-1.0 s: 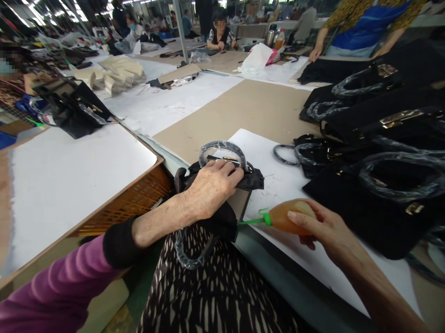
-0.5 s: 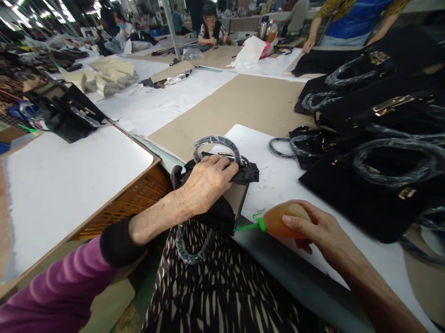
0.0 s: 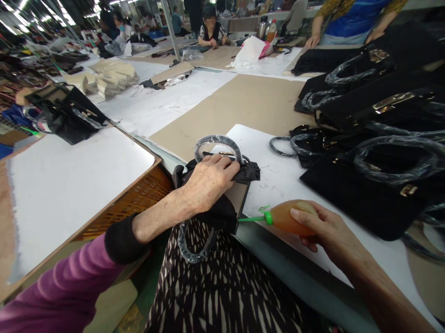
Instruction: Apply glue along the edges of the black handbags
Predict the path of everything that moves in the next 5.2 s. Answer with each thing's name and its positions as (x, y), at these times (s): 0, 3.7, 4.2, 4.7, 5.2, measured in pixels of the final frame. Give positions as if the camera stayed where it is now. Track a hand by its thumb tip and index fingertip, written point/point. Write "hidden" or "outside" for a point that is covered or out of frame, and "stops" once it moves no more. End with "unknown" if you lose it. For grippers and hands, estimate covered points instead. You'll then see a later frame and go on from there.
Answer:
black handbag with tan side panels: (220, 200) (249, 165) (242, 166) (255, 168) (258, 166)
amber glue bottle with green nozzle: (291, 217) (338, 76) (317, 104) (301, 109) (298, 110)
left hand: (230, 181)/(235, 171) (228, 210)/(222, 217) (186, 152)/(190, 144) (244, 140)/(226, 136) (234, 135)/(230, 134)
right hand: (292, 210)/(288, 210) (373, 59)/(315, 77) (341, 82)/(296, 97) (323, 90)/(284, 107) (316, 91)/(283, 104)

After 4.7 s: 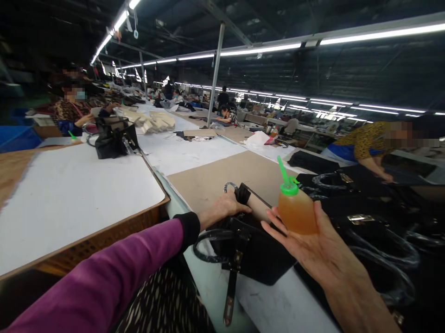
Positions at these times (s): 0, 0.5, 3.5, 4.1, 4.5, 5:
black handbag with tan side panels: (256, 240) (258, 239) (225, 253) stops
amber glue bottle with green nozzle: (296, 209) (295, 209) (314, 252) (314, 252) (313, 252) (310, 263)
left hand: (251, 211)/(236, 201) (242, 203)/(239, 200) (251, 218)/(254, 219) (250, 217)/(252, 221) stops
right hand: (309, 204)/(285, 202) (305, 203)/(285, 199) (309, 254)/(328, 239) (309, 253)/(327, 240) (311, 252)/(323, 240) (307, 263)/(317, 250)

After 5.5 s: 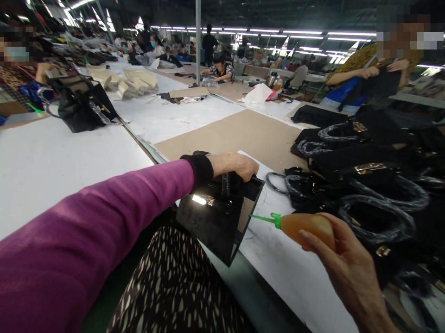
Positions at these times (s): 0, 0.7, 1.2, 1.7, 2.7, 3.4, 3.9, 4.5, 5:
black handbag with tan side panels: (218, 213) (219, 211) (220, 211) (218, 174) (204, 183) (194, 193) (192, 196) (192, 199) (192, 201)
amber glue bottle with green nozzle: (305, 229) (300, 237) (290, 253) (304, 229) (277, 214) (271, 224) (269, 230) (266, 237) (263, 245)
left hand: (245, 180)/(249, 184) (243, 179)/(248, 182) (245, 180)/(248, 182) (245, 147)/(251, 148) (225, 188)/(232, 184) (219, 203)/(228, 190) (216, 206)/(225, 193) stops
right hand: (305, 230)/(315, 214) (299, 238)/(310, 223) (290, 255)/(297, 236) (310, 224)/(301, 217) (276, 212)/(286, 204) (272, 218)/(274, 216) (271, 221)/(270, 221) (268, 228)/(264, 225) (265, 237)/(260, 231)

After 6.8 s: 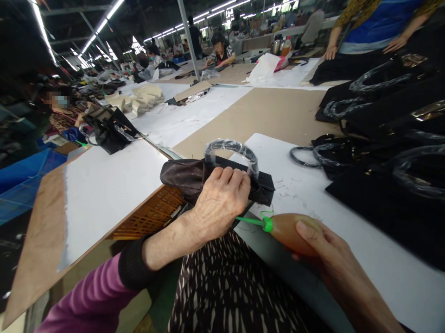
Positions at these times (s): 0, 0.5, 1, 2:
black handbag with tan side panels: (214, 187) (214, 187) (214, 185) (219, 176)
amber glue bottle with green nozzle: (295, 233) (297, 242) (304, 221) (300, 203)
left hand: (238, 192)/(245, 177) (240, 190)/(246, 176) (239, 188)/(246, 174) (243, 172)/(244, 164)
right hand: (299, 220)/(289, 220) (300, 229)/(294, 225) (304, 215)/(309, 208) (295, 207)/(310, 187)

